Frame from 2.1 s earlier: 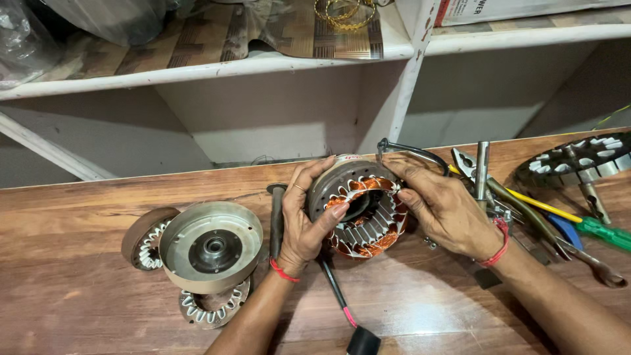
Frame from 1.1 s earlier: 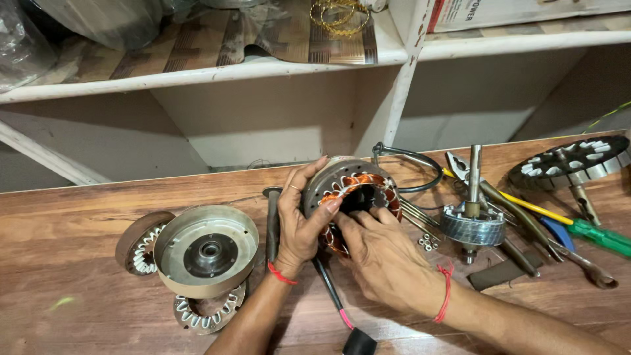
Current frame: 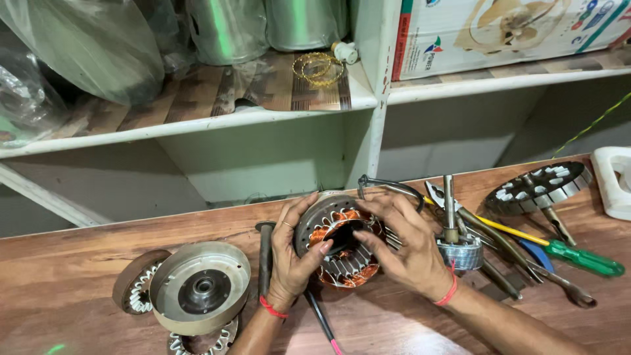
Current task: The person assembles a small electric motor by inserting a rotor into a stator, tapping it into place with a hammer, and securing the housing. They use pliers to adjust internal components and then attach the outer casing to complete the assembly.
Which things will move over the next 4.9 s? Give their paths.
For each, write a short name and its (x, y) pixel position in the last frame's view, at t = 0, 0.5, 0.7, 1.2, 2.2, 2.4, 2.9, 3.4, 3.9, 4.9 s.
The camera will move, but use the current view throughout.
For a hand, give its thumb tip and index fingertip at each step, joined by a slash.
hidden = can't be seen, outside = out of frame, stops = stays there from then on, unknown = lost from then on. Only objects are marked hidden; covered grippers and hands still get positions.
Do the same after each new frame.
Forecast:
left hand: (330, 244)/(316, 195) (351, 241)/(351, 213) (349, 238)/(350, 212) (335, 236)/(341, 208) (321, 236)/(328, 205) (319, 235)/(328, 205) (323, 235)/(329, 205) (322, 232)/(312, 194) (317, 227)/(314, 195) (323, 228)/(311, 195)
right hand: (359, 237)/(361, 201) (372, 229)/(369, 214) (370, 226)/(369, 214) (388, 215)/(376, 194) (360, 246)/(354, 193) (361, 242)/(354, 193) (360, 242)/(355, 193) (364, 234)/(358, 193) (349, 299)/(352, 266) (357, 283)/(342, 266)

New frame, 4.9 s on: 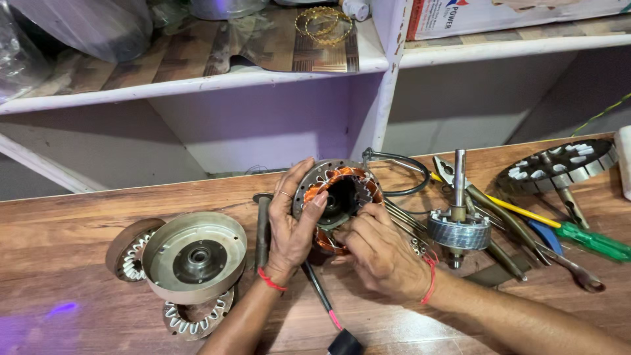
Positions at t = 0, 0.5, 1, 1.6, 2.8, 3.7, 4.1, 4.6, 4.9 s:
small silver rotor with shaft: (458, 230) (458, 230) (458, 230) (458, 230) (454, 239) (338, 201) (334, 207) stops
left hand: (322, 197)/(310, 162) (324, 201)/(315, 164) (303, 193)/(319, 167) (315, 189)/(317, 173) (300, 179)/(310, 170) (299, 172)/(313, 177) (299, 173)/(312, 174) (300, 175)/(312, 175) (303, 176)/(314, 173)
right hand: (356, 254)/(341, 237) (337, 266)/(341, 246) (334, 272)/(341, 249) (353, 251)/(351, 239) (441, 182)/(437, 189) (389, 176)/(383, 169) (380, 198)/(368, 186) (379, 189)/(372, 181) (369, 201)/(358, 189)

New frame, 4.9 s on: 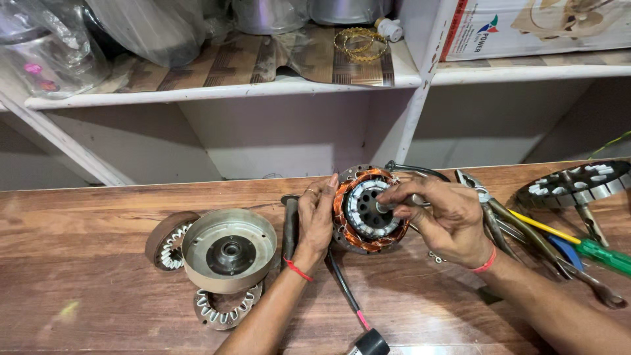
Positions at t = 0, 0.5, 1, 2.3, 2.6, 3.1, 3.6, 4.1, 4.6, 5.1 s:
right hand: (400, 207)/(390, 195) (397, 218)/(387, 207) (386, 223)/(384, 210) (402, 228)/(373, 212) (405, 233)/(389, 223) (383, 243)/(389, 199) (413, 234)/(390, 220) (372, 236)/(410, 232) (397, 237)/(382, 222) (465, 230)/(485, 186)

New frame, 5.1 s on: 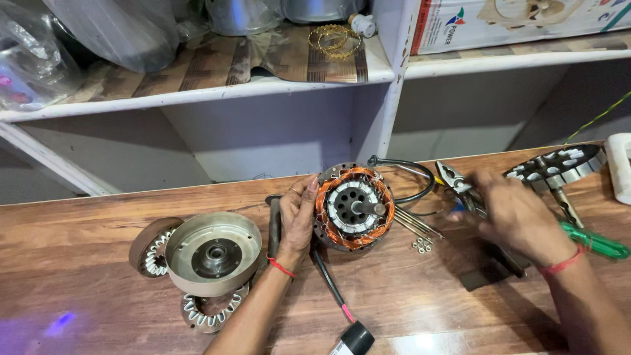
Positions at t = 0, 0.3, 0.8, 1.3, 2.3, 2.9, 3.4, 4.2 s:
small silver rotor with shaft: (355, 207) (355, 207) (355, 207) (355, 207) (355, 207) (358, 209) (364, 216) (364, 215)
dark-handled combination pliers: (467, 194) (475, 202) (467, 198) (429, 215) (476, 196) stops
left hand: (314, 182)/(323, 175) (316, 184)/(324, 175) (314, 181)/(324, 176) (315, 180)/(325, 174) (321, 183)/(325, 171) (324, 182)/(325, 168) (330, 188)/(330, 169) (331, 188)/(332, 170)
right hand: (448, 218)/(466, 175) (477, 237)/(484, 193) (462, 227)/(478, 178) (439, 244)/(433, 199) (477, 221)/(483, 187) (406, 238)/(378, 228) (412, 240)/(386, 234) (399, 240)/(386, 228)

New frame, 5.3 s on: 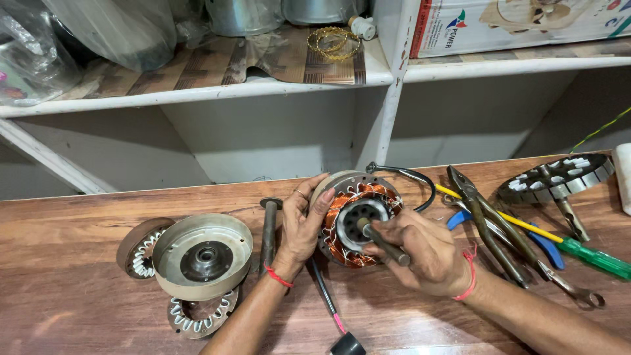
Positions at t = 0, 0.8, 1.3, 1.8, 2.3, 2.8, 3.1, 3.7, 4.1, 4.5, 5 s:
left hand: (331, 193)/(331, 176) (334, 193)/(333, 176) (333, 192)/(331, 175) (332, 193)/(333, 176) (333, 191)/(333, 175) (331, 192)/(334, 176) (332, 192)/(333, 177) (333, 193)/(335, 177) (335, 206)/(334, 176) (345, 209)/(336, 176) (334, 199)/(329, 177)
right hand: (371, 248)/(394, 240) (367, 249)/(386, 233) (377, 243)/(377, 229) (364, 256)/(383, 231) (370, 243)/(386, 230) (378, 246)/(377, 227) (388, 242)/(376, 229) (364, 240)/(390, 238) (398, 242)/(376, 225) (379, 245)/(380, 228) (386, 244)/(389, 213)

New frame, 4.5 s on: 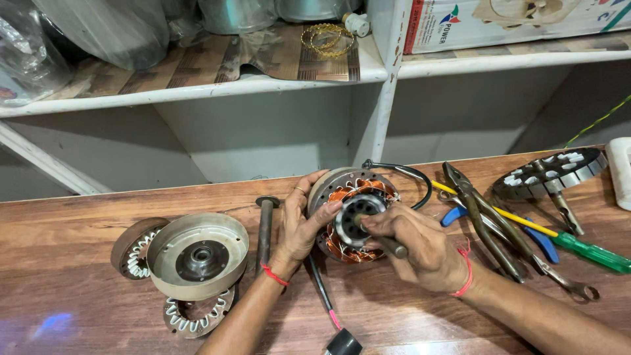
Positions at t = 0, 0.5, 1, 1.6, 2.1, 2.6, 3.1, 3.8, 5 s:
small silver rotor with shaft: (360, 220) (354, 212) (351, 211) (353, 207) stops
left hand: (339, 206)/(331, 173) (328, 196)/(324, 174) (327, 195)/(322, 174) (331, 197)/(321, 179) (334, 201)/(320, 180) stops
right hand: (373, 240)/(374, 223) (381, 240)/(383, 209) (402, 239)/(376, 216) (390, 219)/(404, 205) (408, 219)/(406, 201) (404, 223)/(403, 208) (381, 234)/(407, 204) (379, 224)/(405, 205) (412, 233)/(397, 214)

